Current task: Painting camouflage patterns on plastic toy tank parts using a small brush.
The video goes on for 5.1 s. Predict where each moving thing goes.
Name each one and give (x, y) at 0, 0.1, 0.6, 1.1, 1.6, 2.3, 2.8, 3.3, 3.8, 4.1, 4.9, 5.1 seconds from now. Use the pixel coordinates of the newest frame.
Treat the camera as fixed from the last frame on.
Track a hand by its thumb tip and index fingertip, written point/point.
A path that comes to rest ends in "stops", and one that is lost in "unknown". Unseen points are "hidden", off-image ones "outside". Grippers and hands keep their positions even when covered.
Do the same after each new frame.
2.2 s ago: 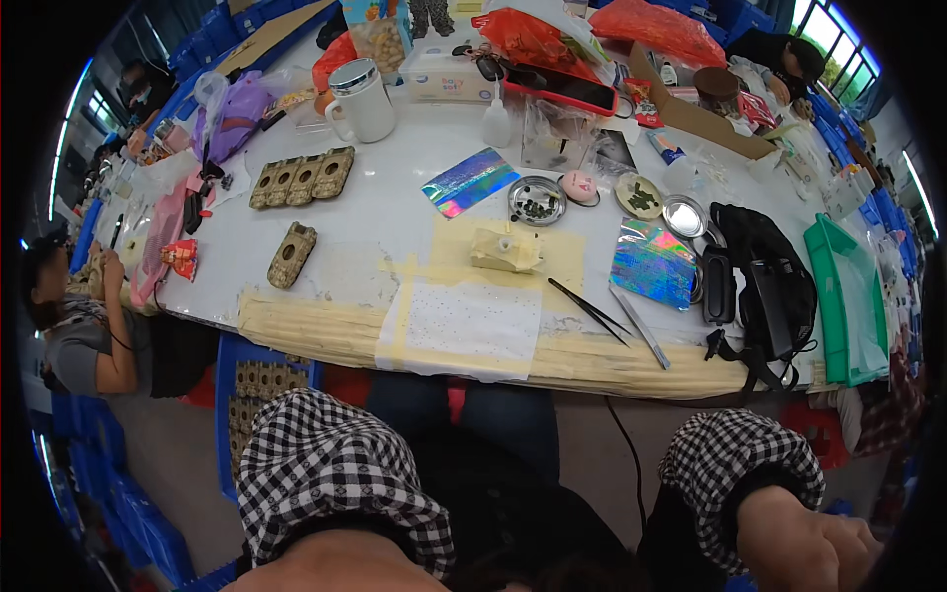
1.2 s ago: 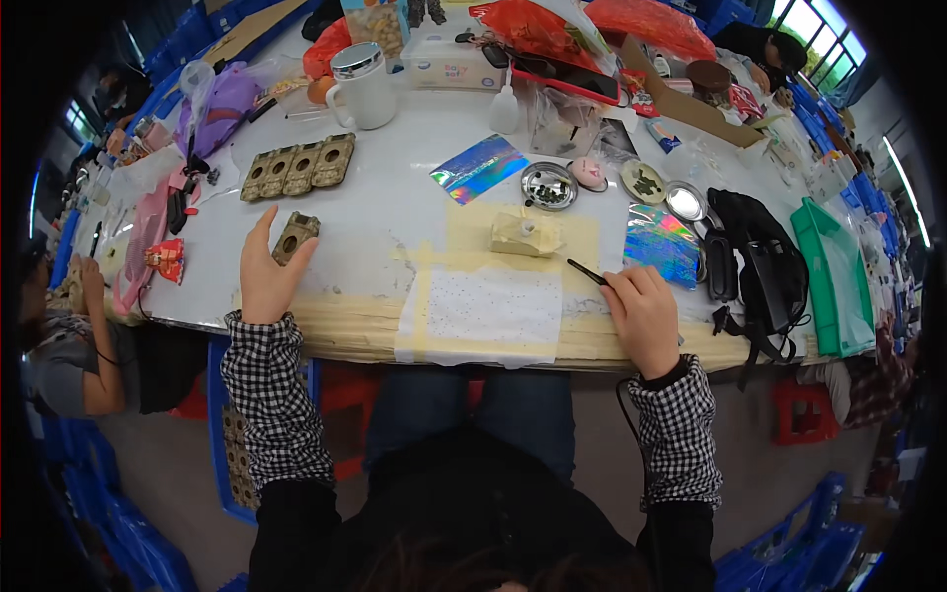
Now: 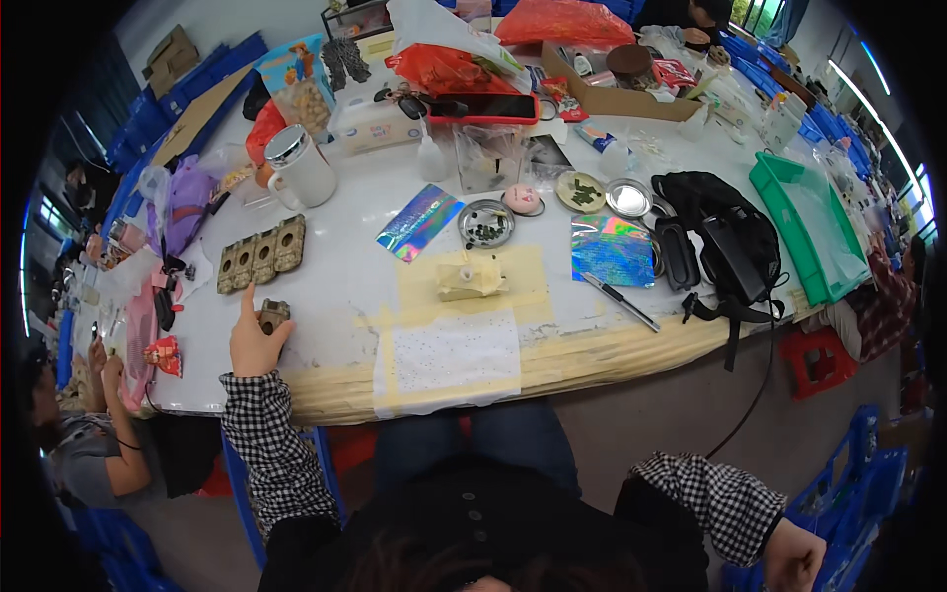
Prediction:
camouflage toy tank hull: (272, 317) (271, 319) (315, 364) (413, 316) (414, 310) (413, 314) (401, 312) (387, 314) (242, 364) (240, 360) (234, 348) (234, 348)
camouflage toy tank hull: (290, 243) (290, 243) (290, 243) (290, 243) (290, 243) (290, 243) (290, 243) (290, 243) (290, 243) (290, 243) (319, 229) (340, 276)
black tweezers: hidden hidden (559, 309) (512, 288) (506, 290) (519, 278) (505, 282) (511, 281) (524, 280) (532, 279) (541, 277) (540, 276)
left hand: (287, 325)/(249, 284) (285, 329)/(248, 286) (302, 347)/(312, 304) (381, 302)/(413, 279) (383, 305)/(405, 282) (384, 307)/(420, 288) (376, 308)/(418, 298) (367, 308)/(406, 296) (238, 360)/(230, 351) (249, 300)/(240, 299) (331, 249)/(315, 232) (352, 283)/(343, 249)
right hand: outside (820, 561)/(809, 566) (604, 304)/(537, 300) (489, 277)/(482, 261) (480, 283)/(476, 267) (488, 266)/(490, 256) (482, 270)/(485, 262) (482, 269)/(486, 254) unknown

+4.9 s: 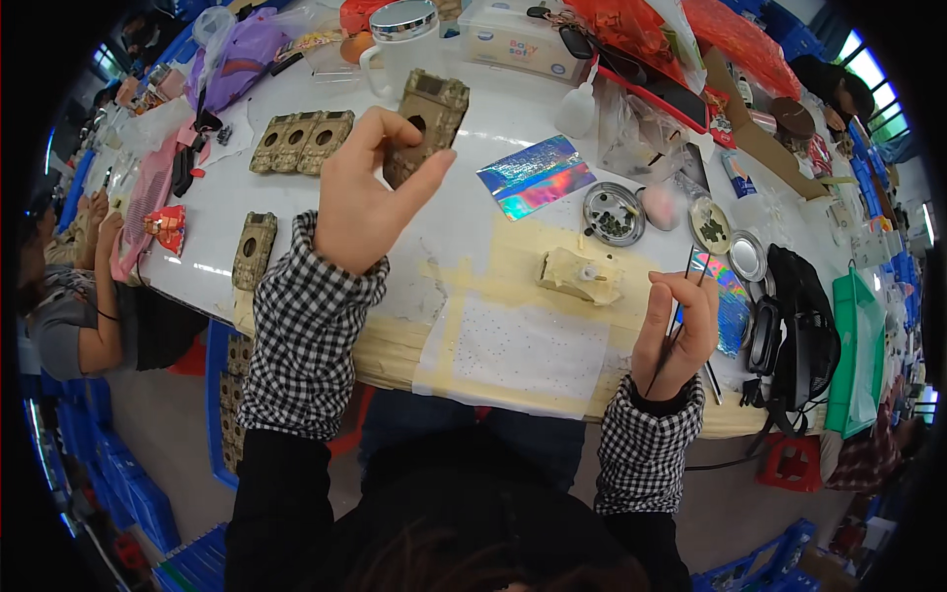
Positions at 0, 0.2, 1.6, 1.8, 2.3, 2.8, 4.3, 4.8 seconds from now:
camouflage toy tank hull: (425, 130) (443, 213) (526, 302) (528, 303) (530, 303) (434, 266) hidden (457, 286)
black tweezers: (676, 323) (676, 320) (631, 346) (630, 346) (629, 346) (638, 311) hidden (571, 387)
left hand: (430, 163)/(415, 131) (461, 233)/(452, 172) (499, 288)/(520, 253) (502, 289)/(520, 253) (504, 289)/(523, 252) (388, 259)/(419, 210) unknown
right hand: (654, 283)/(658, 276) (649, 287)/(651, 276) (588, 316)/(593, 304) (587, 315)/(589, 308) (590, 313)/(592, 309) (620, 267)/(629, 262) unknown

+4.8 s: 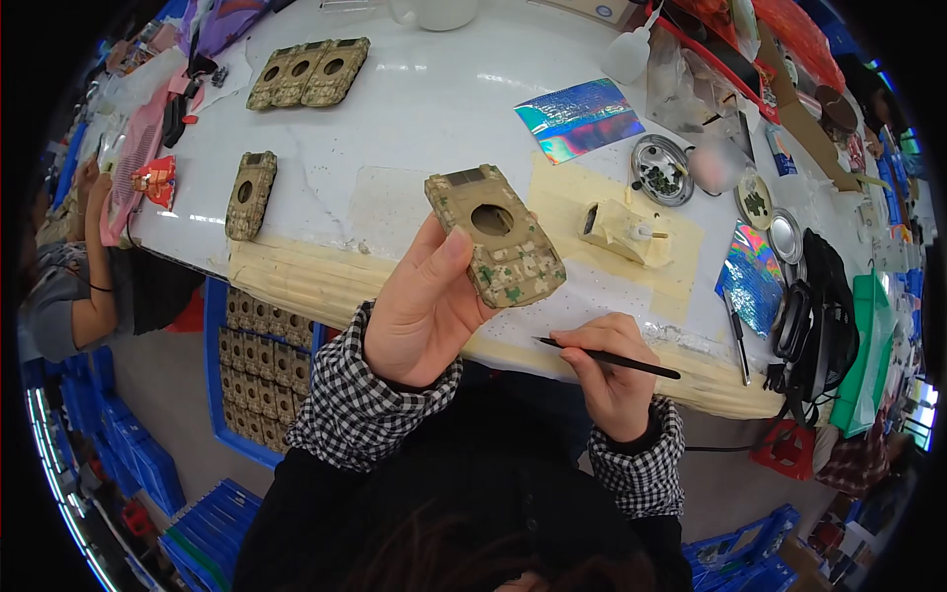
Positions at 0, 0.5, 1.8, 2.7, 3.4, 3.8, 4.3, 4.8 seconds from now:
camouflage toy tank hull: (496, 235) hidden (542, 267) hidden (542, 261) stops
black tweezers: (610, 357) (610, 357) (691, 319) (683, 319) stops
right hand: (559, 353)/(564, 337) (558, 352)/(565, 338) (622, 314)/(614, 297) (611, 310)/(606, 290) stops

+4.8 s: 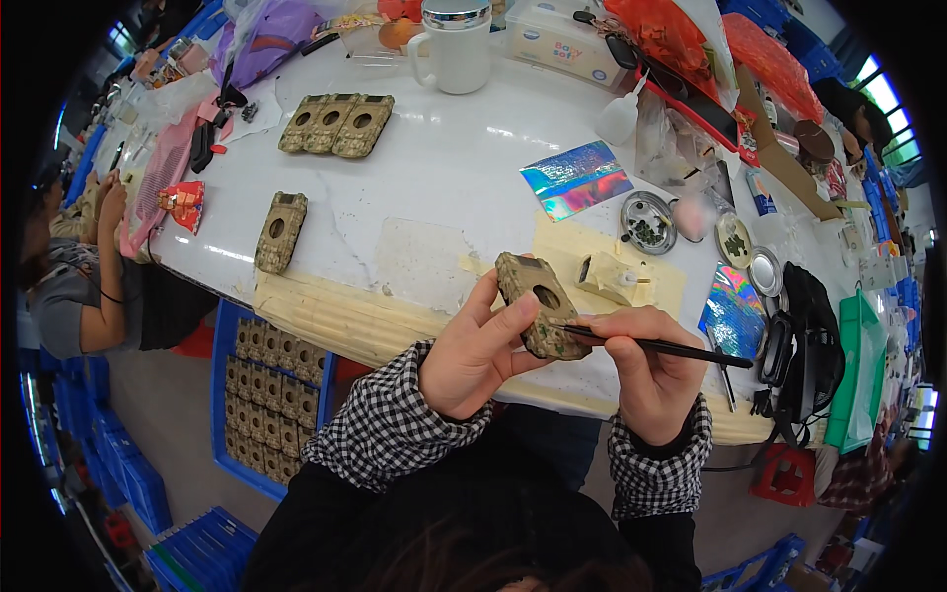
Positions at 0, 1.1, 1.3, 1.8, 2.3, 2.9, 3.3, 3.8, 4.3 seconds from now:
camouflage toy tank hull: (543, 305) (546, 304) (547, 307) (541, 302) (547, 297) (574, 321) (572, 322) (559, 312) (535, 300)
black tweezers: (658, 346) (688, 361) (670, 376) (699, 367) (671, 323) (663, 356) (660, 356) (664, 311) (661, 393)
left hand: (523, 289)/(539, 264) (518, 289)/(528, 257) (522, 298)/(534, 258) (517, 292)/(528, 250) (502, 273)/(550, 263) (541, 299)/(568, 283) (540, 299)/(566, 284) (522, 290)/(555, 272) (502, 281)/(531, 256)
right hand: (598, 340)/(596, 323) (668, 364)/(674, 340) (632, 394)/(639, 345) (665, 333)/(675, 309) (650, 286)/(662, 278) (622, 324)/(626, 314) (618, 324)/(624, 315) (650, 273)/(662, 266) (621, 385)/(628, 370)

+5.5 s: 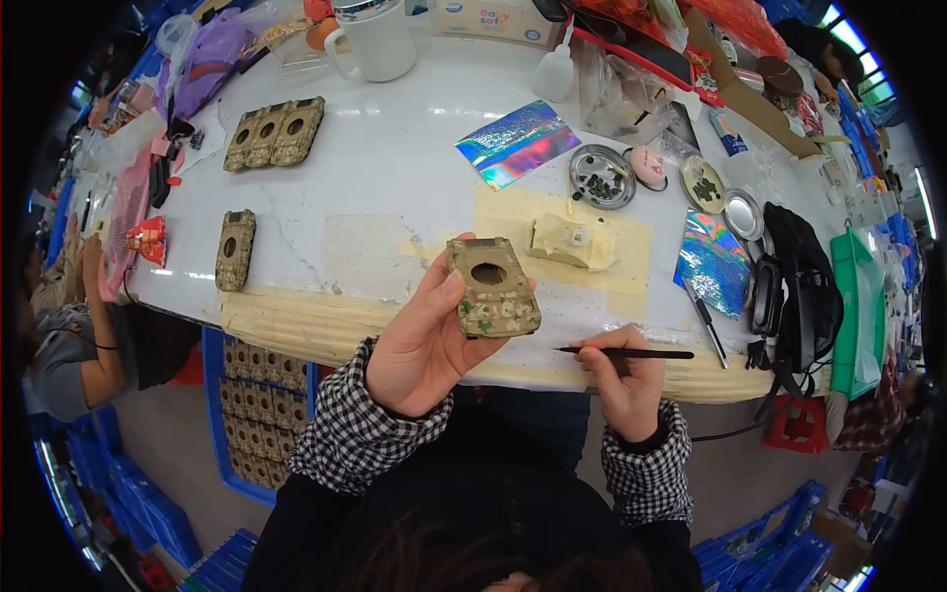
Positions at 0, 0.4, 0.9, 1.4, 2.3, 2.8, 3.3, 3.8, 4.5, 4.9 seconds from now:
camouflage toy tank hull: (493, 286) (508, 294) (522, 302) (521, 301) hidden hidden (522, 297) stops
black tweezers: (626, 352) (670, 331) (637, 317) (635, 316) (632, 315) stops
left hand: (443, 268)/(484, 237) (466, 273)/(502, 246) (482, 287)/(512, 255) (483, 287)/(512, 257) unknown
right hand: (583, 351)/(587, 347) (625, 330)/(628, 324) (564, 326)/(566, 310) unknown

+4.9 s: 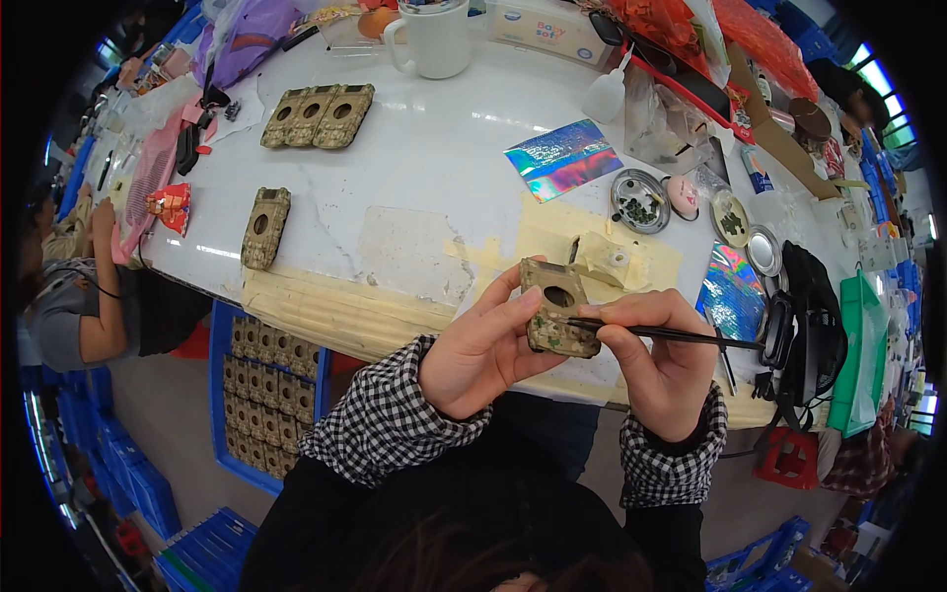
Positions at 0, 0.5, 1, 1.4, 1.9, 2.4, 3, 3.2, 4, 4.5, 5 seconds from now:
black tweezers: (664, 333) (663, 337) (662, 357) (662, 360) (662, 360) (661, 361) (635, 403) (633, 406) (640, 375) (626, 381) (615, 396)
right hand: (598, 331)/(602, 313) (595, 333)/(602, 314) (588, 345)/(602, 324) (585, 346)/(605, 325) unknown

